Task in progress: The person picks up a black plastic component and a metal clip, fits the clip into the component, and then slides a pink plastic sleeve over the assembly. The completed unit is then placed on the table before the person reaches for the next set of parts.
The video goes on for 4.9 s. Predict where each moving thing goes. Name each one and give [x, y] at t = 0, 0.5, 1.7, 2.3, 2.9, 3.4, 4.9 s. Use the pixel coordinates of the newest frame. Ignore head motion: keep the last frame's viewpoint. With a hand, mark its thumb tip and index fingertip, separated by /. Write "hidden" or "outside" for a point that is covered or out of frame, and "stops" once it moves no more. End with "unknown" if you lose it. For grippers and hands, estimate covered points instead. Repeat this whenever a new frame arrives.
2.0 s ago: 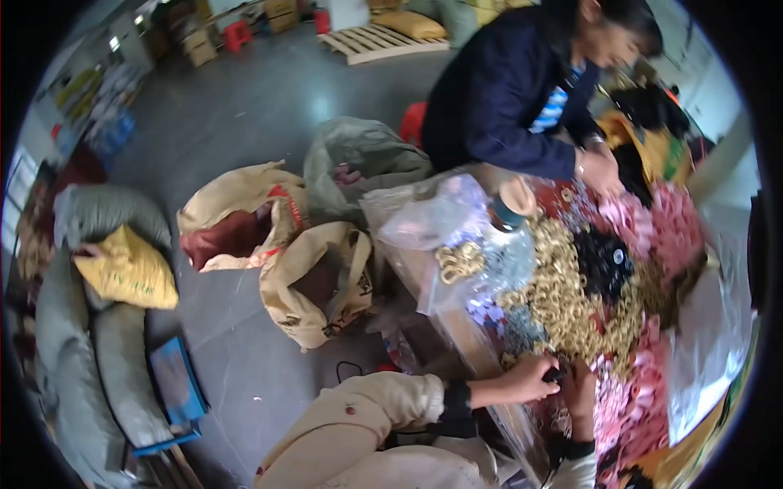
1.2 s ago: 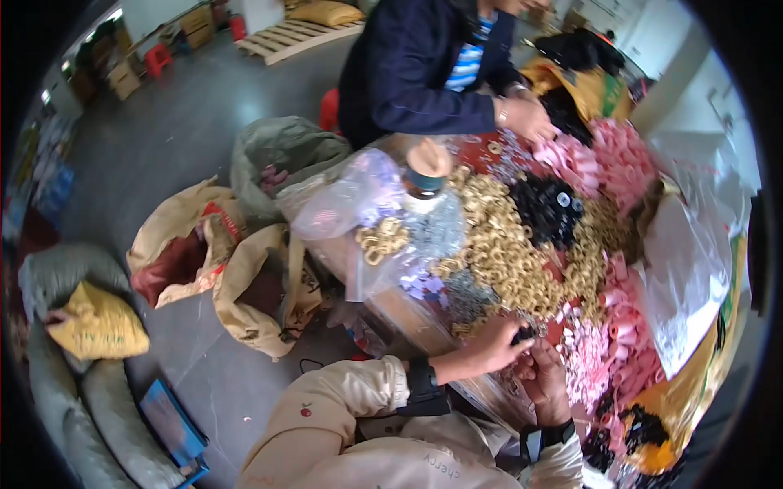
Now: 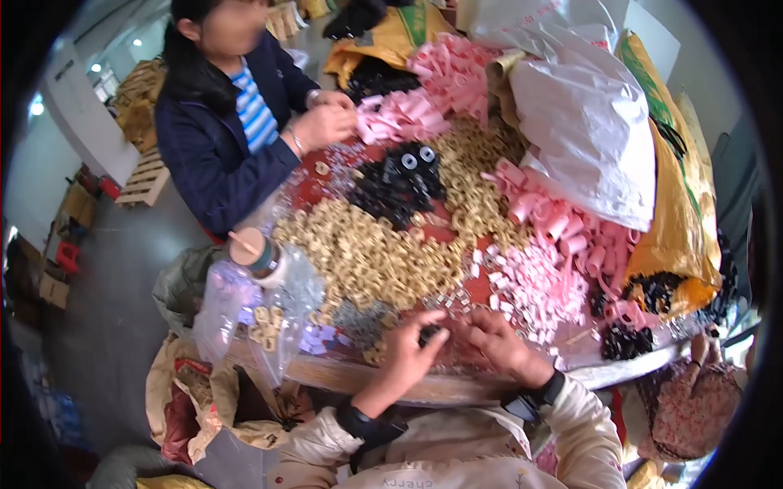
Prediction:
black plastic component: [428, 334] [450, 340] [474, 347] [499, 374] [491, 363] [462, 353] [501, 339]
left hand: [447, 330]/[443, 325] [471, 340]/[466, 333] [463, 352]/[478, 342] [492, 370]/[499, 364] [478, 370]/[487, 364] [450, 360]/[456, 350] [497, 357]/[503, 343]
right hand: [461, 330]/[461, 336] [480, 335]/[477, 343] [495, 353]/[496, 351] [507, 383]/[509, 373] [501, 373]/[502, 369] [489, 335]/[486, 326] [518, 337]/[514, 330]

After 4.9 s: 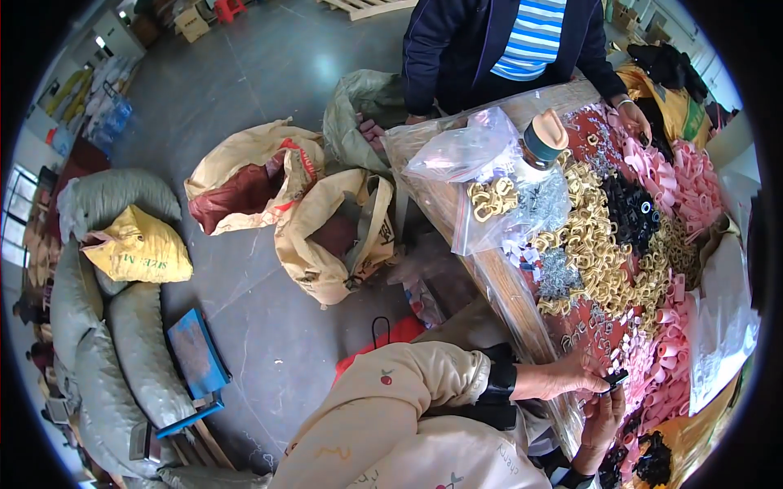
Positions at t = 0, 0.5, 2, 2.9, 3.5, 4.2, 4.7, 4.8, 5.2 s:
black plastic component: [615, 379] [586, 372] [582, 391] [577, 402] [581, 402] [586, 397] [592, 395] [592, 395] [585, 398]
left hand: [605, 388]/[609, 383] [576, 375]/[584, 367] [580, 388]/[581, 387] [574, 401]/[574, 400] [576, 397]/[573, 399] [582, 390]/[587, 387] [591, 389]/[592, 392] [588, 393]/[591, 393] [574, 398]/[577, 393]
right hand: [608, 389]/[609, 382] [587, 393]/[591, 390] [584, 421]/[587, 421] [580, 422]/[587, 421] [586, 412]/[583, 413] [589, 411]/[587, 413] [589, 412]/[589, 412] [592, 411]/[594, 413] [577, 414]/[586, 413]

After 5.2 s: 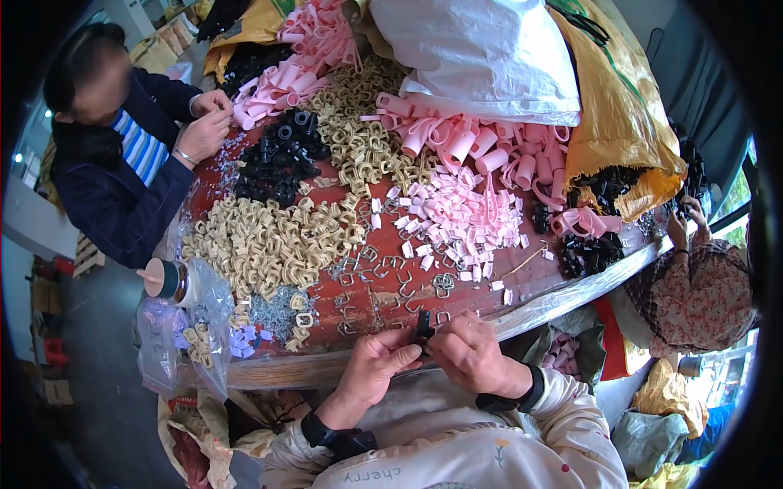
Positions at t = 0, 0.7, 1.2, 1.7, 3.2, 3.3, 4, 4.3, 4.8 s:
left hand: [412, 348]/[420, 330] [407, 346]/[415, 332] [405, 339]/[416, 327] [407, 337]/[417, 324] [406, 326]/[413, 315] [402, 325]/[411, 314] [391, 335]/[417, 328] [390, 326]/[411, 322] [392, 328]/[412, 319]
right hand: [435, 349]/[435, 345] [422, 350]/[430, 332] [428, 350]/[428, 334] [428, 344]/[429, 335] [430, 319]/[432, 321] [432, 314]/[432, 319] [427, 332]/[421, 338] [433, 336]/[431, 322] [435, 331]/[435, 322]

